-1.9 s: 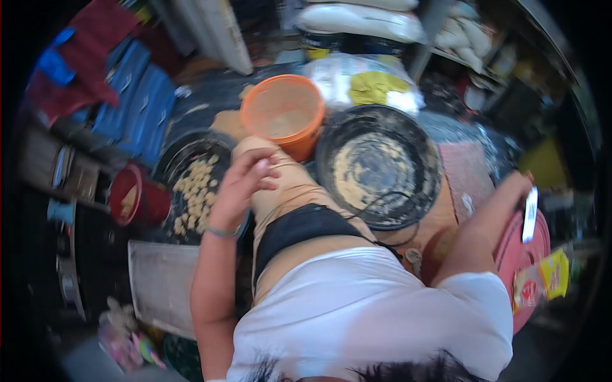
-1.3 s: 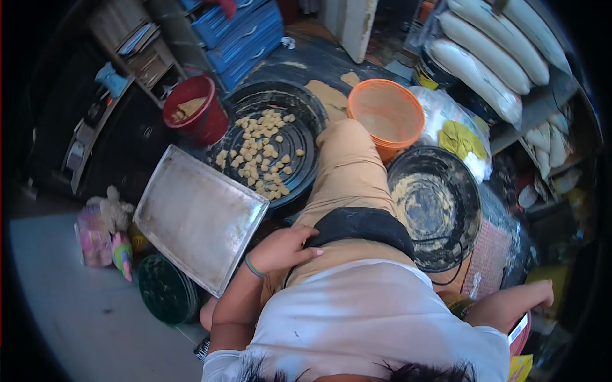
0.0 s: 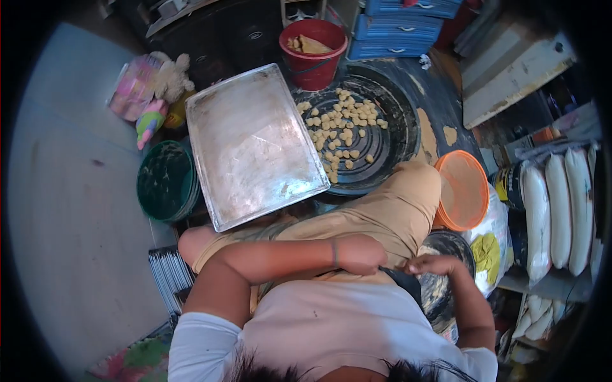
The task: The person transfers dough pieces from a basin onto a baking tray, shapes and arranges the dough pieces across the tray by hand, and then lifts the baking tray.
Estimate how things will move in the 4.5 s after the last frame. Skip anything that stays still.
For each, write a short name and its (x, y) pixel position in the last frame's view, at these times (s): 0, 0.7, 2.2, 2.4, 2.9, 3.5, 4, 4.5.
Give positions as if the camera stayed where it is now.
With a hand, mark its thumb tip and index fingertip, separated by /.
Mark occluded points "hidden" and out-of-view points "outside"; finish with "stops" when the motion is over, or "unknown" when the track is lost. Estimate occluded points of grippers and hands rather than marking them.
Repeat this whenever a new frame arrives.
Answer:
large handful of dough pieces: (331, 138) (340, 119) (338, 165) (329, 162) (350, 109) (238, 115) (224, 105) (224, 105)
dough piece: hidden hidden hidden hidden hidden hidden (217, 113) (214, 94)
left hand: (372, 270)/(370, 265) (365, 119)/(363, 121) (334, 151)/(311, 149) (332, 151)/(309, 153) (347, 102)/(334, 95) (216, 130)/(216, 120) (199, 105)/(193, 98) (214, 102)/(211, 91)
right hand: (408, 270)/(398, 272) (392, 124)/(390, 121) (343, 158)/(346, 173) (337, 149)/(322, 161) (350, 101)/(341, 106) (247, 121)/(251, 104) (218, 118)/(215, 113) (227, 93)/(224, 84)

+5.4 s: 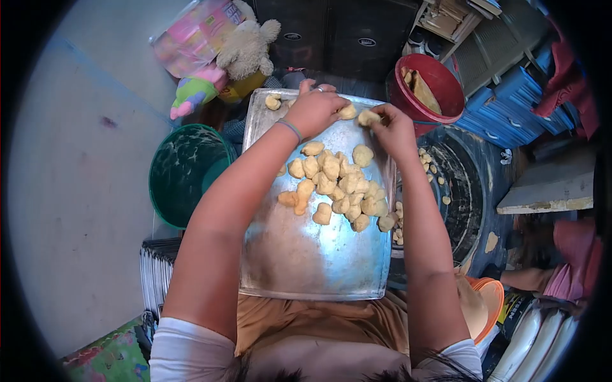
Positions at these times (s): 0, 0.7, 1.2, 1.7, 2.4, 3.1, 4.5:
left hand: (337, 119)/(345, 104) (275, 134)/(277, 118) (298, 133)/(303, 119) (326, 131)/(334, 124) (296, 169)/(304, 150) (302, 151)/(304, 143) (269, 178)/(274, 167)
right hand: (368, 124)/(371, 114) (308, 129)/(308, 118) (324, 136)/(334, 129) (347, 139)/(356, 134) (346, 175)/(352, 160) (320, 157)/(327, 149) (340, 187)/(350, 165)

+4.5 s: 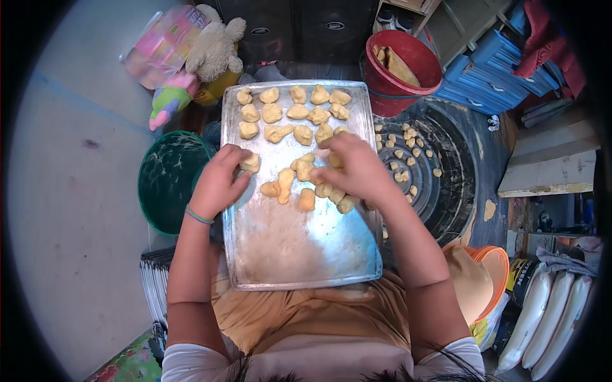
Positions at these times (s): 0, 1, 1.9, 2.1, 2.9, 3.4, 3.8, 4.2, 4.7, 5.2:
left hand: (247, 171)/(250, 159) (277, 177)/(280, 168) (300, 164)/(304, 154) (308, 170)/(312, 157) (243, 188)/(243, 178) (271, 186)/(268, 171) (304, 188)/(302, 171) (316, 201)/(322, 187) (239, 219)/(248, 202) (268, 210)/(269, 194)
right hand: (318, 170)/(325, 146) (329, 157)/(330, 140) (351, 162)/(357, 152) (351, 161)/(356, 151) (264, 220)/(260, 205) (288, 235)/(286, 218) (347, 191)/(347, 170) (354, 195)/(356, 172) (292, 238)/(295, 209) (302, 215)/(306, 192)

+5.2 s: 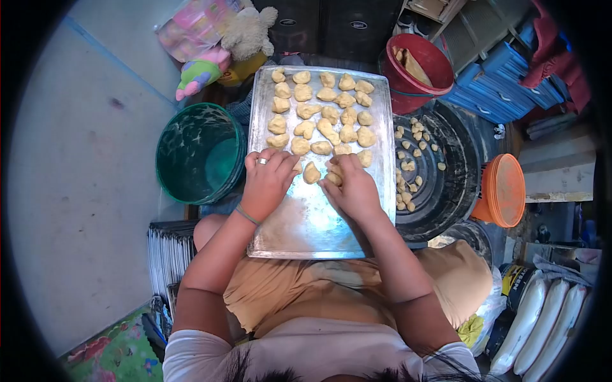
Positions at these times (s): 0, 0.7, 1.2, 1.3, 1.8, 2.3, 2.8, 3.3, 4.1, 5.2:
handful of dough pieces: hidden hidden hidden (406, 189) (406, 189) (382, 189) (405, 179) (324, 210) (321, 209) hidden
left hand: (295, 176)/(298, 160) (326, 180)/(333, 163) (291, 193)/(293, 172) (274, 188)/(274, 168) (298, 202)/(284, 171) (297, 199)/(277, 168) (283, 192)/(275, 174) (303, 205)/(295, 185) (302, 176)/(301, 163) (302, 206)/(305, 192)
right hand: (326, 183)/(331, 162) (353, 192)/(355, 182) (355, 225)/(351, 210) (324, 218)/(319, 210) (420, 175)/(432, 175) (379, 190)/(382, 182) (399, 198)/(392, 174) (336, 202)/(340, 177) (360, 161)/(373, 154) (334, 218)/(342, 200)

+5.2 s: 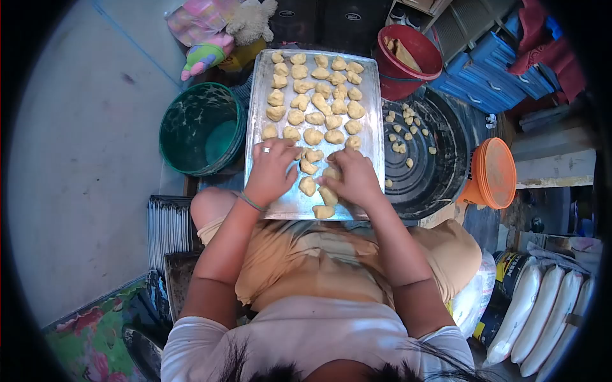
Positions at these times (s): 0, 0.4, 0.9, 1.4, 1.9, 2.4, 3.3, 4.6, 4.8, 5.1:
dough piece: hidden hidden hidden hidden hidden hidden hidden (393, 179) (401, 153) (353, 180)
left hand: (296, 166)/(299, 153) (319, 175)/(317, 164) (323, 170)/(323, 150) (270, 181)/(267, 169) (286, 181)/(286, 173) (271, 159)/(271, 145) (301, 183)/(297, 168) (354, 168)/(349, 161) (358, 166)/(353, 159) (333, 187)/(327, 168)
right hand: (326, 178)/(333, 162) (341, 169)/(350, 161) (351, 196)/(353, 181) (297, 201)/(300, 180) (314, 193)/(314, 179) (315, 198)/(319, 179) (328, 185)/(325, 168) (393, 170)/(397, 167) (404, 159)/(408, 150) (355, 190)/(357, 181)

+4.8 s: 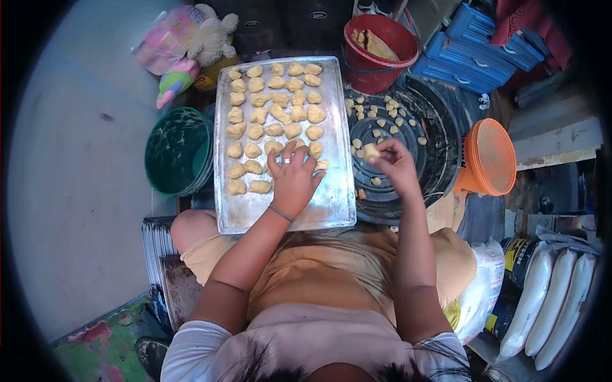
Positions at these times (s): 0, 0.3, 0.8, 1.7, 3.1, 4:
dough piece: (371, 152) (319, 188) stops
left hand: (320, 173)/(313, 166) (292, 198)/(284, 179) (247, 175)/(230, 156) (228, 146)/(220, 129) (282, 193)/(269, 164) (318, 210)/(324, 192)
right hand: (371, 158)/(375, 147) (318, 198)/(319, 188) (308, 155)/(312, 138) (310, 97)/(316, 86) (294, 191)/(287, 169) (362, 187)/(383, 180)

